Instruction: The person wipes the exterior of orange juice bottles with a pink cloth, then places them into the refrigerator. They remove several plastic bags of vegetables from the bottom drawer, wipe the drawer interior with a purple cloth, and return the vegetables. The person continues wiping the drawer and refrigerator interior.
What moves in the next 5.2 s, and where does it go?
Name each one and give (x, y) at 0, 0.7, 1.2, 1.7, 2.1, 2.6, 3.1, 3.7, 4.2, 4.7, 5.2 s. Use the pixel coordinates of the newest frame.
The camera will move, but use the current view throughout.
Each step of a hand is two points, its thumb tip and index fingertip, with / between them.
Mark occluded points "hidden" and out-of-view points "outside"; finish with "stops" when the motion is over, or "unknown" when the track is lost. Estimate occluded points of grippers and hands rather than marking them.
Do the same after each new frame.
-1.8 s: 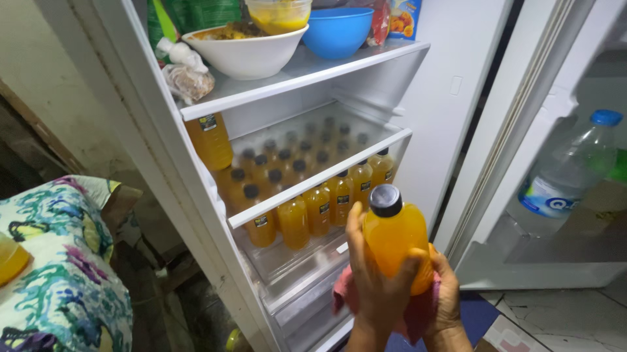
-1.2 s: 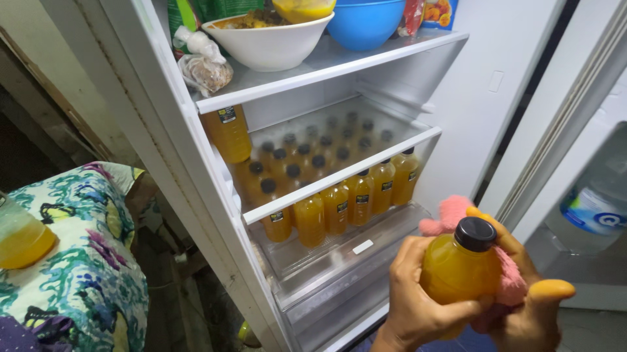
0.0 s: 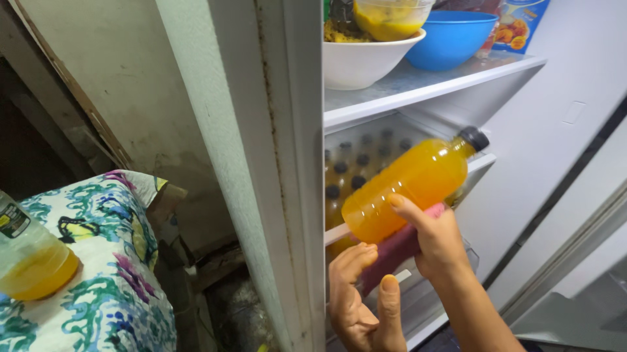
pink and purple cloth: (394, 252) (355, 210) (334, 200) (336, 203) (335, 200) (342, 203) (540, 281) outside outside outside outside
orange juice bottle with black cap: (409, 188) (337, 153) (301, 151) (298, 156) (308, 154) (308, 154) (308, 154) hidden hidden hidden hidden
left hand: (395, 276)/(375, 253) (387, 274)/(369, 254) (373, 271)/(358, 254) (360, 267)/(333, 246) (354, 263)/(318, 246) (358, 259)/(331, 242) (469, 278)/(447, 239) outside outside outside outside
right hand: (399, 204)/(394, 193) (318, 183)/(354, 175) (279, 187)/(307, 150) (290, 194)/(316, 151) (300, 186)/(315, 156) (312, 185)/(309, 168) (583, 254)/(564, 224) outside outside unknown

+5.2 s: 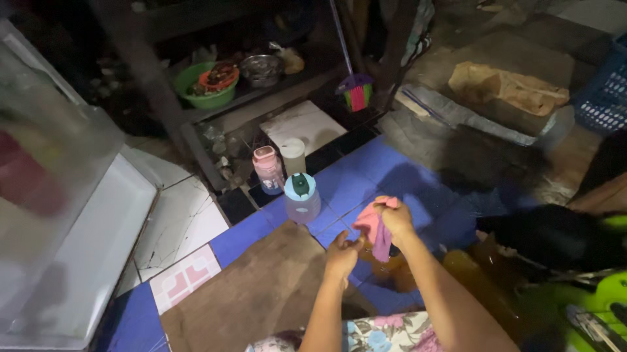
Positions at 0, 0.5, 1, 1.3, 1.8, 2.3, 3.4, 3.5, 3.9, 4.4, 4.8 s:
pink and purple cloth: (376, 225) (372, 246) (368, 240) (358, 223) (284, 242) (191, 234) outside outside (59, 332) outside outside
orange juice bottle with black cap: (377, 262) (362, 247) (348, 233) (341, 226) (238, 315) hidden outside outside outside outside outside
left hand: (363, 239)/(347, 232) (357, 239)/(343, 232) (350, 236)/(344, 233) (342, 225)/(332, 221) (296, 269)/(271, 221) (174, 322)/(123, 287) outside/(35, 308) outside/(22, 310) outside/(30, 321) outside outside
right hand: (375, 203)/(376, 199) (358, 235)/(364, 216) (364, 241)/(365, 221) (350, 213)/(348, 202) (268, 228)/(270, 206) (212, 236)/(216, 177) outside outside outside (82, 287)/(67, 312) (30, 349)/outside

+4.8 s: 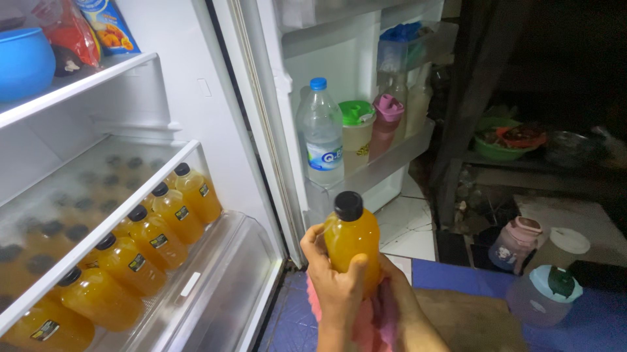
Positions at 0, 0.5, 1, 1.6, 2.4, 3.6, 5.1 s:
pink and purple cloth: (370, 315) (376, 311) (400, 273) (421, 265) (349, 319) outside outside
orange juice bottle with black cap: (352, 242) (357, 242) (430, 305) (406, 271) (285, 270) outside outside
left hand: (366, 250)/(324, 225) (377, 257)/(340, 229) (405, 339)/(418, 259) (426, 287)/(404, 251) (309, 266)/(290, 239) (210, 294)/(168, 278) (189, 300)/(173, 282)
right hand: (372, 251)/(350, 257) (388, 253)/(372, 248) (450, 311)/(398, 243) (411, 241)/(400, 217) (340, 255)/(336, 260) outside/(149, 339) outside/(116, 342)

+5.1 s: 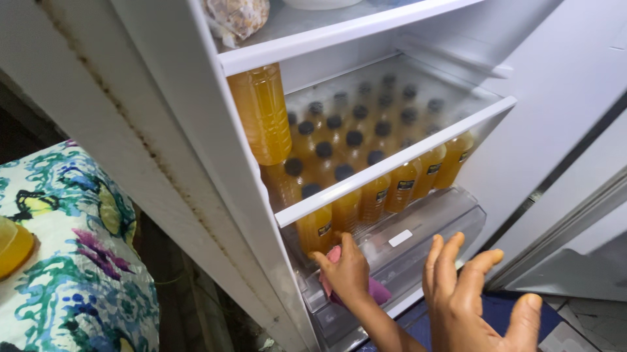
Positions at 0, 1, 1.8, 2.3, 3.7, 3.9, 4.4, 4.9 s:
pink and purple cloth: (348, 279) outside outside hidden outside outside hidden hidden
orange juice bottle with black cap: (315, 225) (448, 277) stops
left hand: (527, 307)/(495, 263) outside unknown
right hand: (315, 254)/(338, 237) outside outside unknown

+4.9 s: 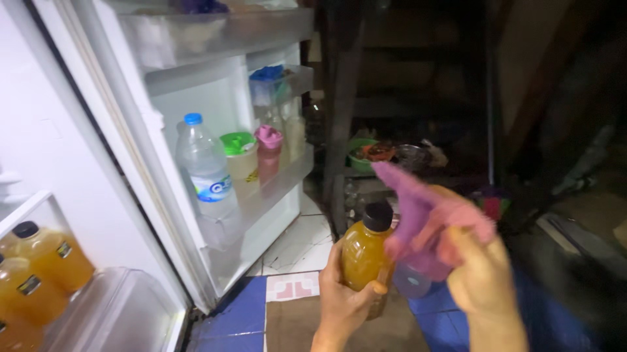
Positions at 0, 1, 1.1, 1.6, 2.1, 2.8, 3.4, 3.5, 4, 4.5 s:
pink and purple cloth: (431, 225) (337, 264) (345, 252) (373, 290) (359, 250) (304, 291) (284, 289) (281, 283) (222, 330) outside
orange juice bottle with black cap: (366, 256) (321, 235) (332, 241) (352, 288) (342, 252) (270, 251) (238, 258) (231, 258) (168, 287) (105, 299)
left hand: (389, 280)/(357, 236) (329, 249)/(313, 231) (335, 259)/(330, 234) (318, 289)/(358, 280) (353, 265)/(342, 242) (271, 258)/(267, 246) (252, 253)/(227, 248) (246, 254)/(222, 248) (190, 282)/(155, 273) (105, 309)/(80, 283)
right hand: (456, 219)/(434, 198) (354, 232)/(336, 227) (362, 226)/(347, 215) (374, 263)/(347, 234) (356, 227)/(351, 213) (317, 252)/(305, 247) (288, 263)/(283, 259) (276, 262)/(276, 260) (196, 337)/(198, 284) (132, 341)/(152, 304)

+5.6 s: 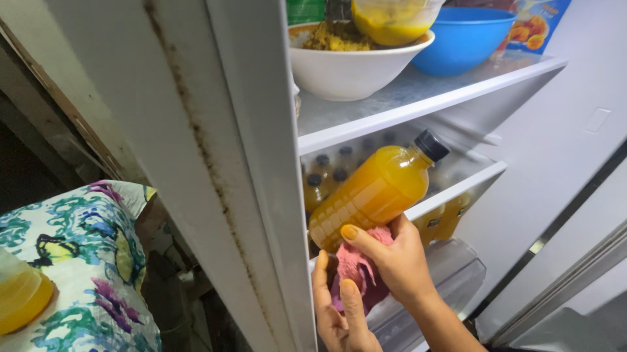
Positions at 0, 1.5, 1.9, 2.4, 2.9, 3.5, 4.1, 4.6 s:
pink and purple cloth: (361, 269) (319, 257) (437, 282) outside outside hidden outside outside
orange juice bottle with black cap: (374, 194) (288, 189) (299, 191) hidden hidden hidden hidden hidden
left hand: (346, 284)/(323, 254) (334, 289)/(304, 267) (427, 283)/(416, 263) outside unknown
right hand: (351, 230)/(359, 208) (296, 236)/(315, 181) (457, 254)/(442, 241) outside unknown

